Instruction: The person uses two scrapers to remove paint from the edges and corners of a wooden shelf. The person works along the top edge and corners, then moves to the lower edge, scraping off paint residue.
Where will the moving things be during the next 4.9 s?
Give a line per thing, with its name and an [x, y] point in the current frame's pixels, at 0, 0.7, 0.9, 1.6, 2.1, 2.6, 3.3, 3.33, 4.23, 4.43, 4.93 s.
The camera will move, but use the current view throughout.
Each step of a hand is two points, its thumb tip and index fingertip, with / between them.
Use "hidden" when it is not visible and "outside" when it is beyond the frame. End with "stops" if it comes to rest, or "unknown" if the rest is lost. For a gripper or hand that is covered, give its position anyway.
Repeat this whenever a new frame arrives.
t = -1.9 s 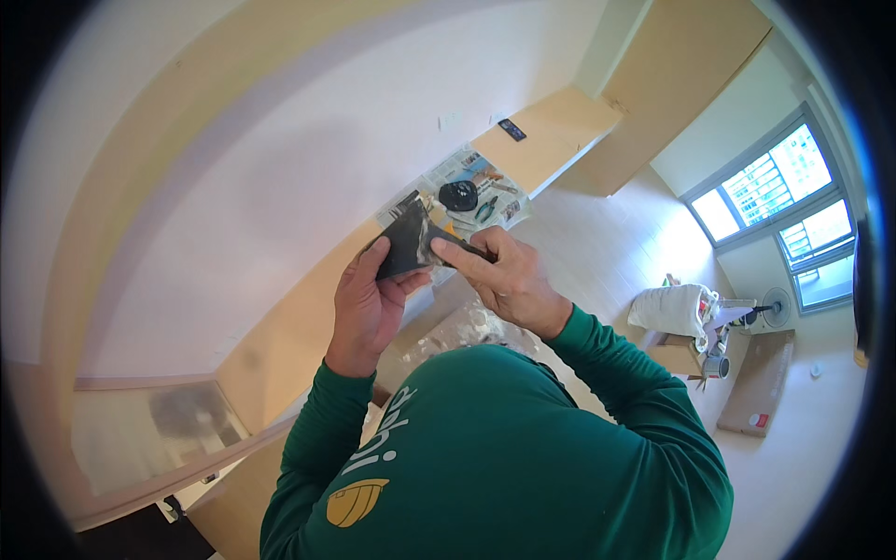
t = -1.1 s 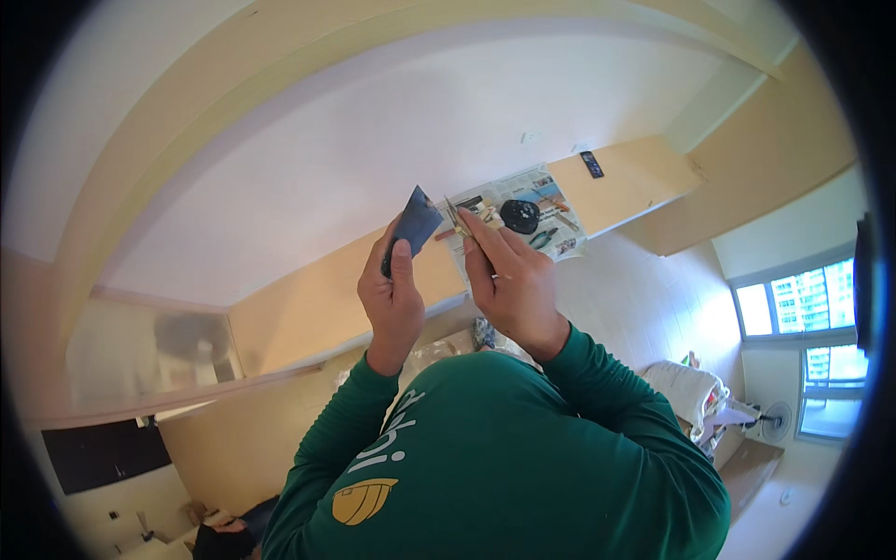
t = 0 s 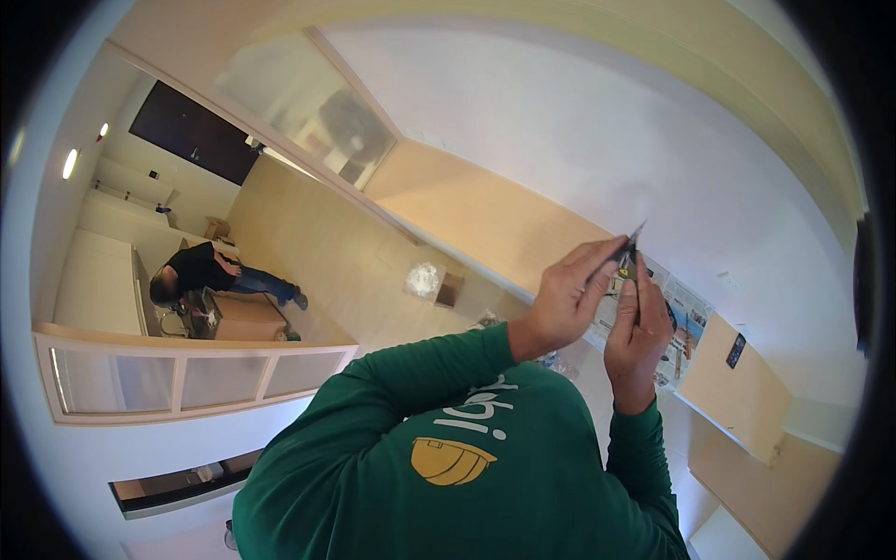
wide dark metal scraper: [623, 249] [604, 230] [583, 223] [589, 249] [593, 225] [599, 186] [586, 195] [588, 197] [598, 207] [594, 208] [594, 189]
narrow dark metal scraper: [634, 262] [648, 273] [602, 283] [632, 261] [629, 255] [652, 232] [621, 219] [621, 216] [637, 226] [643, 238] [651, 253]
left hand: [608, 264]/[618, 235] [587, 220]/[606, 217] [576, 210]/[589, 204] [586, 245]/[600, 233] [583, 208]/[604, 217] [574, 187]/[594, 166] [562, 199]/[582, 175] [565, 199]/[585, 175] [578, 186]/[608, 194] [576, 187]/[604, 194] [574, 175]/[595, 170]
right hand: [631, 287]/[637, 255] [655, 299]/[653, 282] [617, 301]/[615, 295] [636, 270]/[620, 288] [628, 291]/[625, 246] [644, 259]/[665, 224] [610, 247]/[633, 214] [607, 246]/[627, 212] [635, 266]/[640, 223] [648, 268]/[649, 234] [645, 273]/[631, 272]

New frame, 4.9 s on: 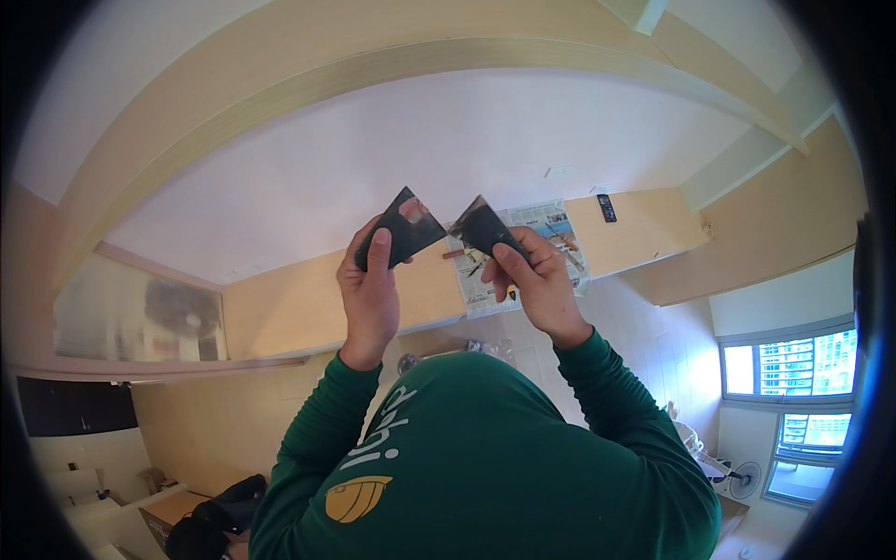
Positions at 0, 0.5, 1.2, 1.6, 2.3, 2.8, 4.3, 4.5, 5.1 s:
wide dark metal scraper: [403, 228] [414, 243] [382, 226] [367, 224] [146, 63] [153, 61] [159, 58] stops
narrow dark metal scraper: [486, 232] [456, 235] [482, 224] [517, 172] outside outside outside outside outside
left hand: [379, 233]/[392, 211] [409, 248]/[416, 225] [375, 242]/[381, 210] [342, 251]/[355, 222] [144, 69]/[148, 55] [149, 72]/[153, 57] [153, 73]/[159, 58] stops
right hand: [494, 252]/[483, 259] [469, 244]/[460, 254] [497, 235]/[480, 227] [524, 194]/[510, 173] outside outside outside outside outside

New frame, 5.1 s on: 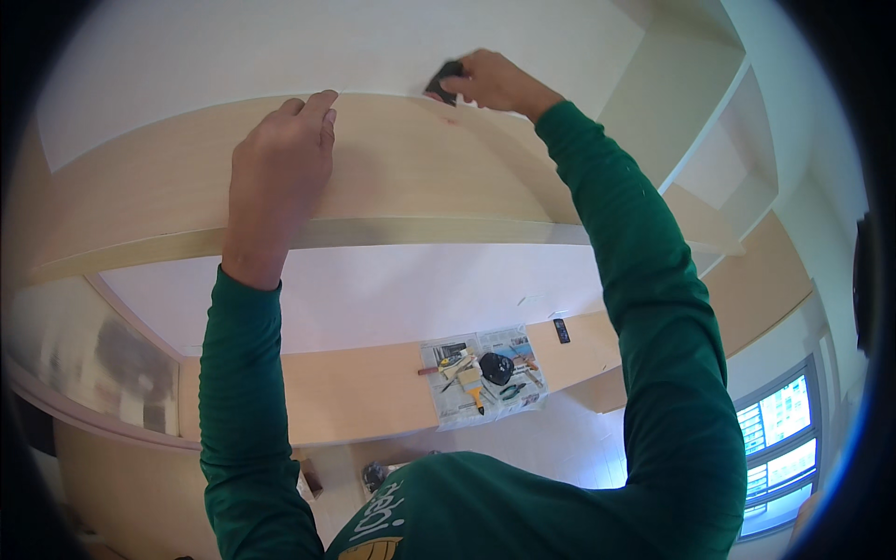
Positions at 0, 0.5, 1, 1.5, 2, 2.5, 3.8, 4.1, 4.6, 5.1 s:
wide dark metal scraper: [331, 93] [330, 96] [322, 101] [302, 108] [306, 106] [320, 104] [341, 95] stops
narrow dark metal scraper: [447, 81] [465, 120] [444, 110] [464, 119] [493, 87] [537, 124] [465, 103] [443, 93] [447, 85] [469, 114]
left hand: [329, 112]/[331, 95] [327, 109]/[325, 94] [321, 106]/[320, 94] [302, 108]/[299, 97] [304, 107]/[302, 97] [318, 110]/[319, 96] [333, 115]/[334, 96] stops
right hand: [443, 83]/[443, 88] [470, 121]/[454, 115] [465, 107]/[443, 109] [489, 112]/[469, 119] [510, 87]/[490, 83] [548, 123]/[532, 117] [458, 92]/[473, 107] [437, 90]/[452, 110] [444, 70]/[449, 89] [467, 122]/[456, 116]

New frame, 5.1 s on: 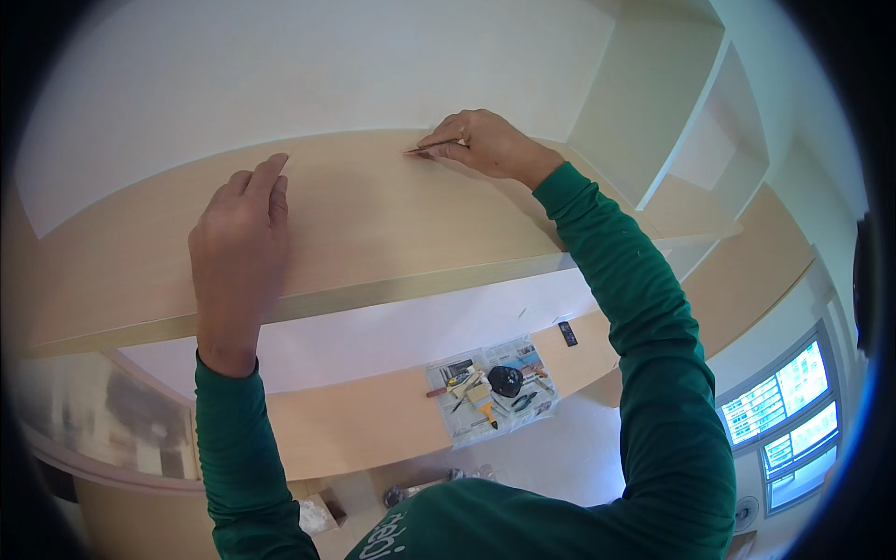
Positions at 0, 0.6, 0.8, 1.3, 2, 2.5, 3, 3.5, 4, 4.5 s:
wide dark metal scraper: [286, 159] [280, 161] [277, 161] [246, 185] [244, 181] [451, 324] [517, 382] [522, 391] [544, 373] [581, 369]
narrow dark metal scraper: [435, 144] [426, 130] [427, 127] [418, 142] [581, 125] [621, 317] [553, 390] [562, 377] [610, 367] [630, 363]
left hand: [281, 180]/[282, 162] [274, 184]/[276, 166] [270, 180]/[271, 160] [247, 184]/[241, 168] [244, 183]/[237, 164] [411, 342]/[417, 304] [499, 381]/[516, 368] [507, 381]/[517, 364] [534, 356]/[541, 350] [582, 350]/[577, 350]
right hand: [435, 154]/[422, 149] [439, 130]/[417, 125] [434, 128]/[409, 132] [438, 132]/[415, 147] [601, 133]/[579, 121] [632, 347]/[627, 323] [567, 410]/[552, 398] [578, 400]/[564, 381] [615, 373]/[610, 356] [637, 371]/[630, 361]

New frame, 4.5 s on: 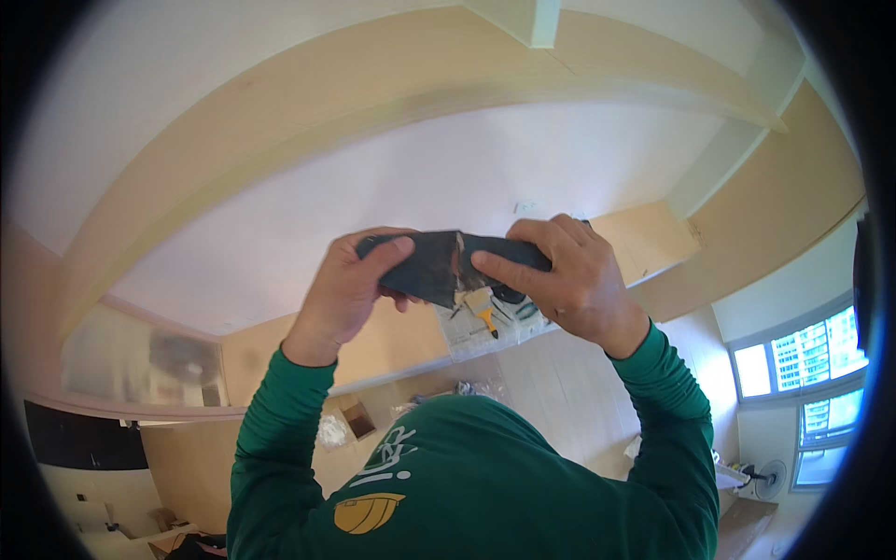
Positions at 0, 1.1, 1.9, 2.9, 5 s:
wide dark metal scraper: [417, 266] [219, 103] [207, 113] [207, 115] [495, 176]
narrow dark metal scraper: [496, 260] [599, 59] [588, 54] [583, 58] [555, 165]
left hand: [403, 239]/[419, 240] [209, 95]/[212, 94] [199, 112]/[197, 110] [198, 113]/[195, 111] [451, 165]/[487, 158]
right hand: [524, 275]/[483, 256] [624, 63]/[595, 55] [612, 56]/[583, 53] [606, 63]/[582, 57] [576, 191]/[541, 158]

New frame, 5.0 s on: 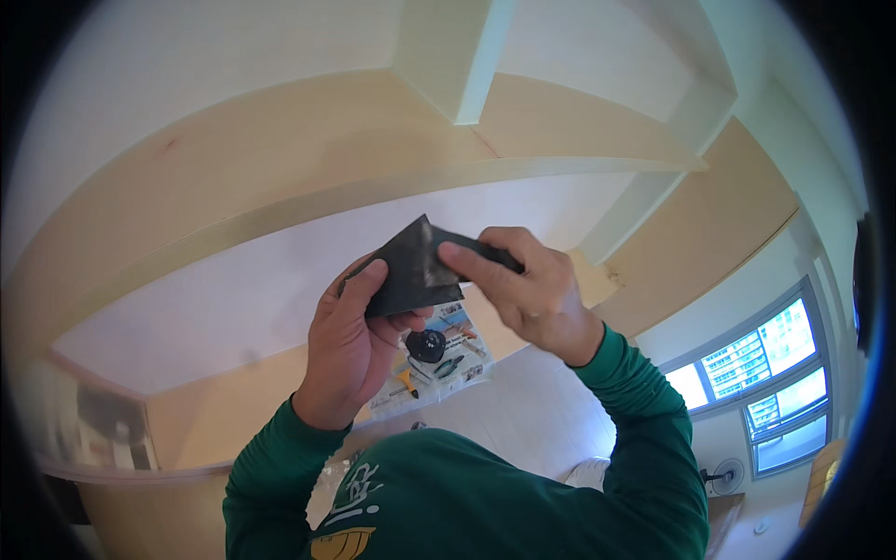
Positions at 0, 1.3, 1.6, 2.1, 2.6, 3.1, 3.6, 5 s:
wide dark metal scraper: [403, 272] [200, 123] [196, 127] [195, 132] [197, 130] [199, 135] [202, 134] [196, 142]
narrow dark metal scraper: [465, 258] [500, 123] [495, 122] [495, 125] [493, 121] [507, 120] [487, 119] [550, 146]
left hand: [358, 262]/[395, 252] [186, 121]/[186, 116] [183, 125]/[183, 120] [181, 127]/[180, 121] [185, 126]/[181, 122] [184, 132]/[181, 126] [187, 130]/[185, 123] [180, 137]/[181, 132]
right hand: [487, 280]/[451, 254] [520, 125]/[498, 115] [515, 124]/[490, 116] [516, 126]/[490, 119] [516, 121]/[487, 114] [529, 118]/[501, 113] [509, 122]/[484, 116] [552, 164]/[533, 141]

